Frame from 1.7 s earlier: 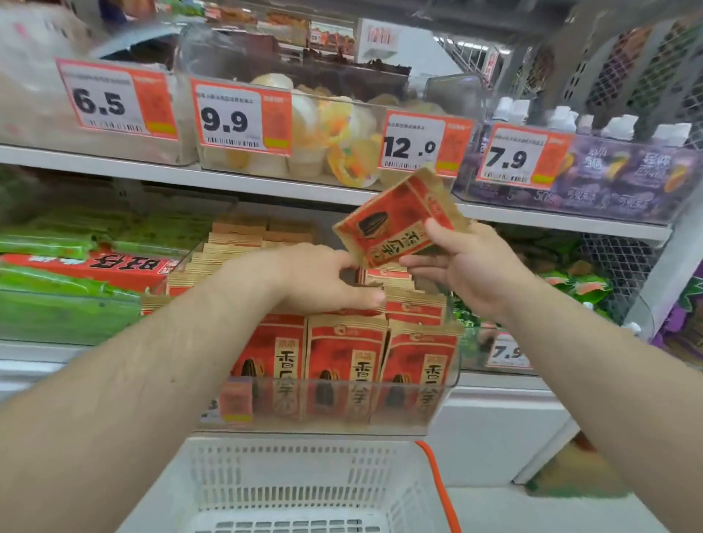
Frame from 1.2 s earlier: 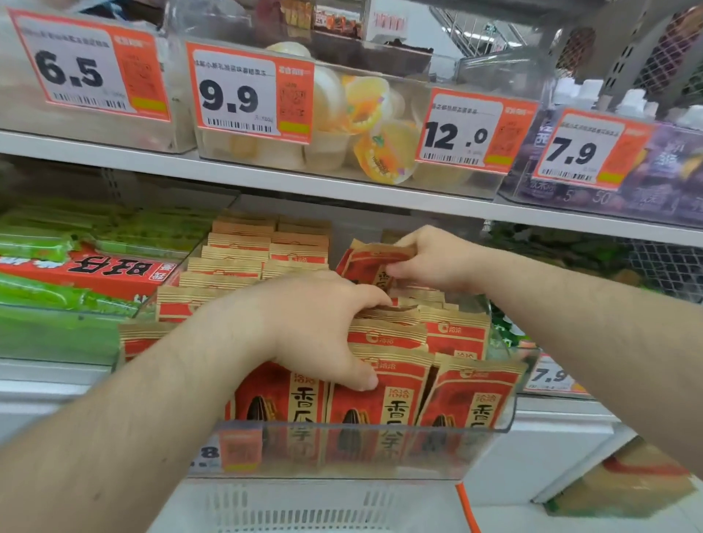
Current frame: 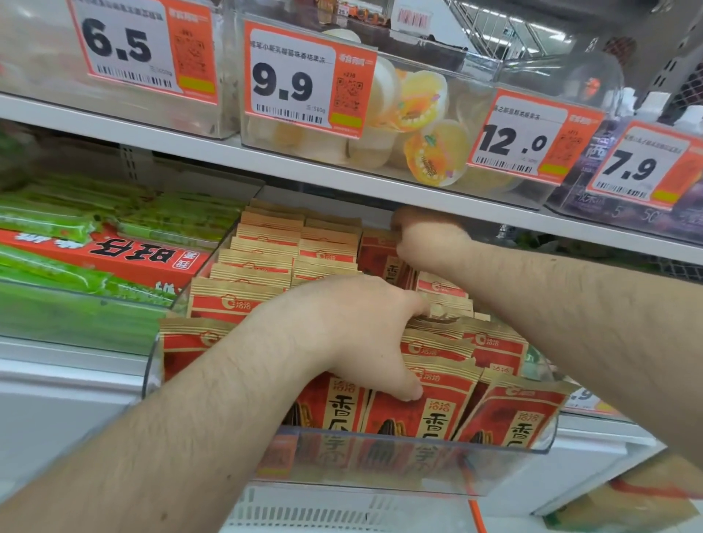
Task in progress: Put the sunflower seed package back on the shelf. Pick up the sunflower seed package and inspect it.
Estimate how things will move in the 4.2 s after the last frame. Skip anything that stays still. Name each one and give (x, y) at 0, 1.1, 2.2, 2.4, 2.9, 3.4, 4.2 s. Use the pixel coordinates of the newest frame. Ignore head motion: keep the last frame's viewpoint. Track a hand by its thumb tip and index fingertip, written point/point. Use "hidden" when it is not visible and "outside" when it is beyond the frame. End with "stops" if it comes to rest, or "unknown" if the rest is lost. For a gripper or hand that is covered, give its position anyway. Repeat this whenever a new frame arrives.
red and tan sunflower seed packet: (383, 262) hidden (398, 272) stops
red and tan sunflower seed packet: hidden (523, 251) outside outside outside outside outside
left hand: (433, 385)/(440, 300) (533, 330)/(492, 222) (573, 490)/(585, 512) (575, 502)/outside (575, 522)/outside outside outside
right hand: (404, 237)/(399, 234) (584, 225)/(565, 247) (634, 490)/(593, 498) (627, 530)/outside outside outside outside

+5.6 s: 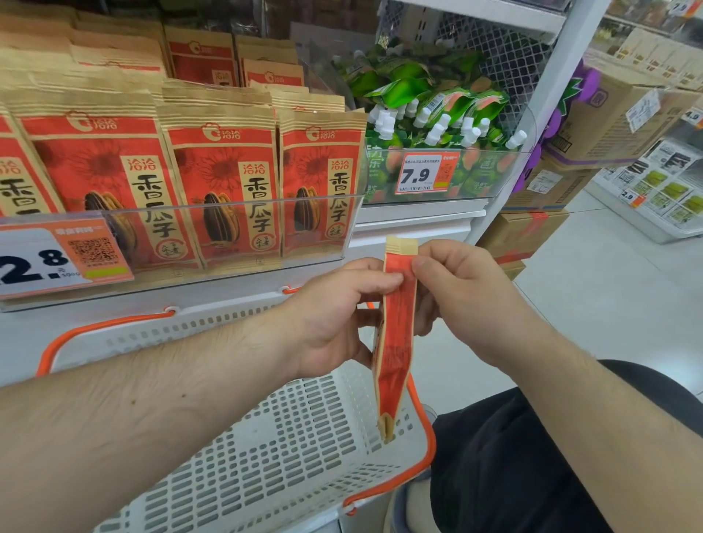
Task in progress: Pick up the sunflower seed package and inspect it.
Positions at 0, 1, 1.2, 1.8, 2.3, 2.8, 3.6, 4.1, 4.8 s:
red and tan sunflower seed packet: (395, 335) (387, 316) (388, 317) (387, 311) (393, 309) (398, 313) (392, 309) (386, 308) (365, 334)
left hand: (401, 278)/(399, 284) (383, 265)/(389, 284) (384, 267)/(390, 285) (379, 255)/(404, 270) (379, 266)/(378, 271) (378, 276)/(375, 280) (367, 272)/(370, 276) (361, 275)/(367, 276) (385, 278)/(372, 287)
right hand: (412, 262)/(404, 286) (391, 373)/(349, 267) (399, 373)/(348, 273) (367, 354)/(373, 252) (389, 280)/(410, 252) (424, 252)/(408, 273) (407, 312)/(397, 316) (399, 358)/(388, 309) (349, 341)/(356, 325)

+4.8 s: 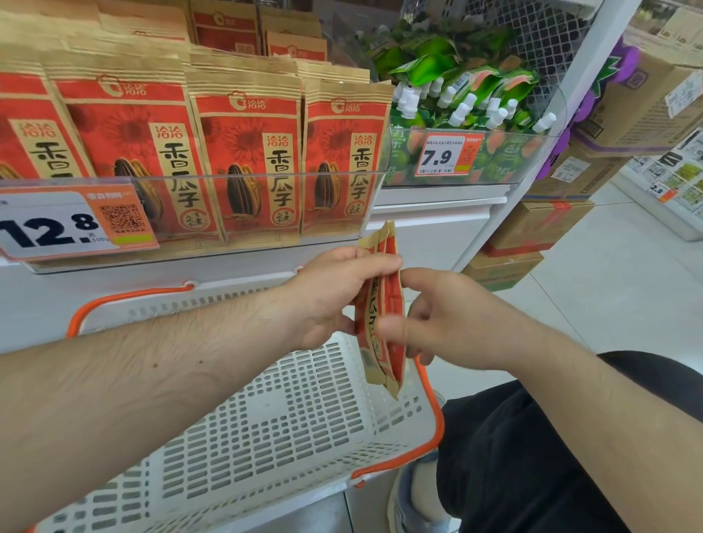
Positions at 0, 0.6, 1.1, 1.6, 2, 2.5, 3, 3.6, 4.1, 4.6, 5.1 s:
red and tan sunflower seed packet: (381, 311) (391, 321) (386, 309) (390, 307) (396, 306) (390, 304) (399, 301) (400, 308) (390, 341) (394, 323) (409, 248)
left hand: (403, 258)/(390, 266) (398, 275)/(398, 275) (385, 262)/(388, 266) (383, 261)/(388, 269) (397, 256)/(388, 263) (410, 321)/(369, 281) (414, 336)/(379, 303) (416, 327)/(373, 296) (367, 293)/(381, 326) (381, 279)/(394, 295) (402, 206)/(408, 207)
right hand: (367, 316)/(373, 302) (398, 269)/(397, 288) (393, 332)/(371, 281) (404, 370)/(355, 280) (390, 321)/(377, 263) (400, 252)/(397, 289) (407, 258)/(399, 304) (403, 244)/(396, 303) (385, 307)/(379, 325) (369, 317)/(372, 305) (409, 203)/(415, 196)

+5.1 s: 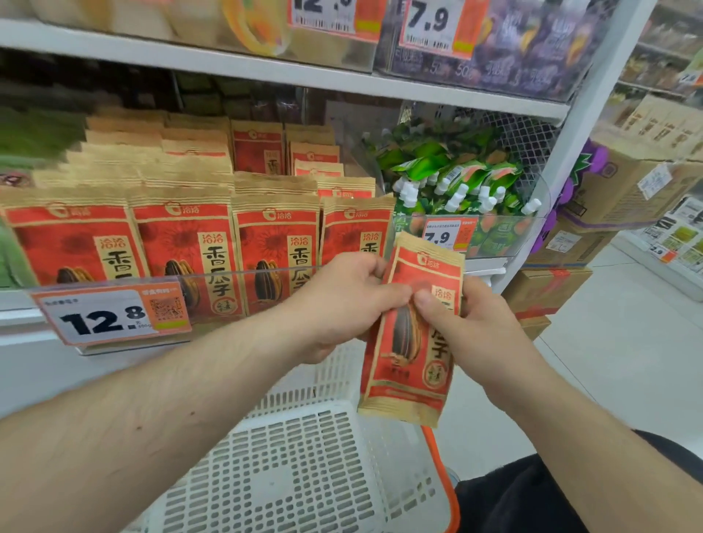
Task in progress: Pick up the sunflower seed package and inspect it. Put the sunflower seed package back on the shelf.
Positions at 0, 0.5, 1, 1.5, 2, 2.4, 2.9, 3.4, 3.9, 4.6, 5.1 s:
red and tan sunflower seed packet: (413, 330) (359, 171) (304, 75) (268, 165) (249, 148) (259, 154) (256, 148) stops
red and tan sunflower seed packet: hidden hidden hidden hidden hidden hidden (283, 181) (253, 6) (236, 266) (254, 359) (242, 348)
left hand: (405, 293)/(410, 295) (328, 121)/(350, 124) (259, 105)/(214, 58) (285, 212)/(277, 175) (272, 221)/(277, 174) (272, 221)/(278, 176) (270, 221)/(276, 175) (253, 39)/outside (209, 163)/(245, 191) (222, 308)/(230, 330) (205, 300)/(219, 314)
right hand: (411, 291)/(417, 282) (388, 106)/(379, 118) (344, 67)/(335, 68) (280, 148)/(280, 153) (244, 135)/(259, 150) (247, 139)/(251, 152) (270, 181)/(277, 182) outside (233, 171)/(251, 175) (266, 284)/(257, 304) (249, 320)/(251, 352)

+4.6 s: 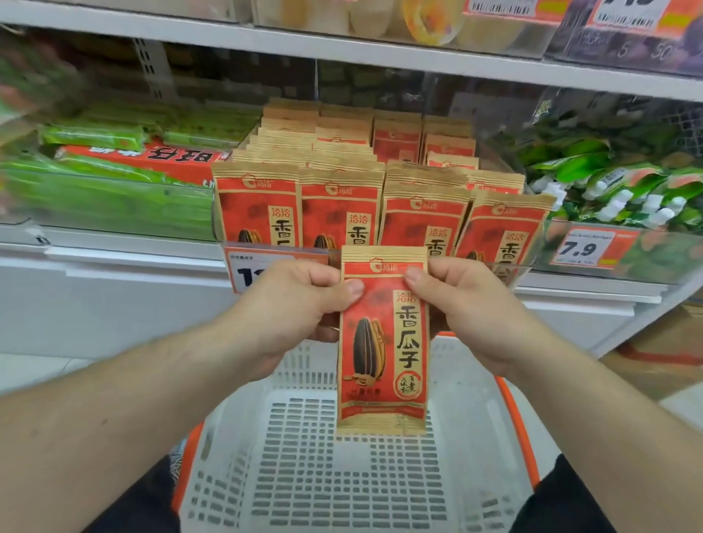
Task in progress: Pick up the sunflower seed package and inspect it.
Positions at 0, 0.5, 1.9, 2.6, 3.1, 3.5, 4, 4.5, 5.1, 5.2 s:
red and tan sunflower seed packet: (383, 340) (377, 326) (381, 380) (390, 380) (389, 374) (382, 367) (381, 352) (386, 354) (374, 358) (368, 342)
left hand: (362, 287)/(368, 308) (349, 276)/(361, 291) (398, 327)/(368, 332) (393, 330)/(394, 313) (386, 326)/(388, 318) (383, 314)/(390, 303) (386, 306)/(382, 297) (355, 300)/(346, 306) (342, 292)/(335, 300) (333, 285)/(328, 294)
right hand: (402, 271)/(389, 289) (392, 302)/(380, 332) (373, 337)/(373, 362) (390, 364)/(361, 327) (403, 431)/(341, 318) (397, 425)/(363, 293) (359, 416)/(366, 285) (400, 288)/(394, 313) (388, 335)/(379, 341) (384, 354)/(375, 351)

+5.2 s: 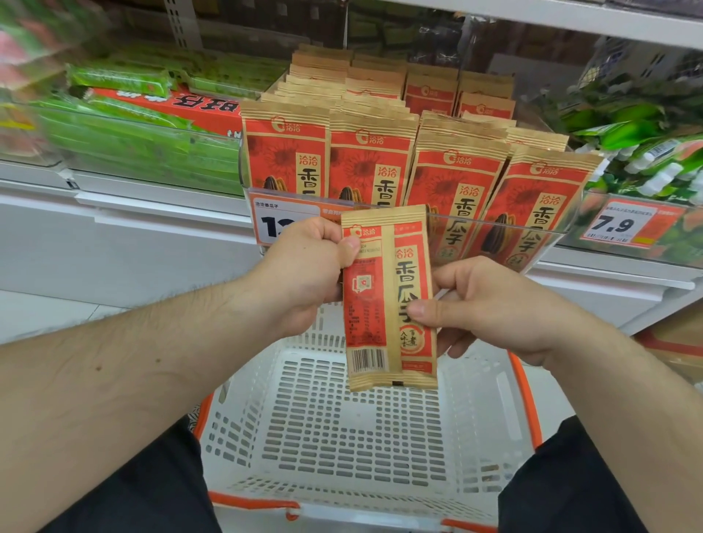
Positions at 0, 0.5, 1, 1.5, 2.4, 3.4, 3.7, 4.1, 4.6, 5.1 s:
red and tan sunflower seed packet: (388, 298) (382, 296) (392, 306) (395, 330) (401, 328) (405, 320) (400, 316) (404, 309) (414, 322) (373, 341)
left hand: (356, 240)/(351, 247) (348, 239)/(349, 245) (379, 245)/(363, 252) (411, 286)/(392, 286) (394, 277)/(403, 275) (433, 296)/(368, 267) (421, 331)/(378, 282) (411, 347)/(391, 306) (415, 373)/(396, 326) (351, 289)/(361, 323)
right hand: (404, 309)/(394, 307) (410, 346)/(391, 310) (403, 362)/(383, 311) (398, 290)/(403, 329) (405, 329)/(391, 299) (382, 378)/(380, 303) (430, 241)/(389, 279) (411, 273)/(406, 300) (415, 246)/(400, 297) (392, 306)/(363, 329)

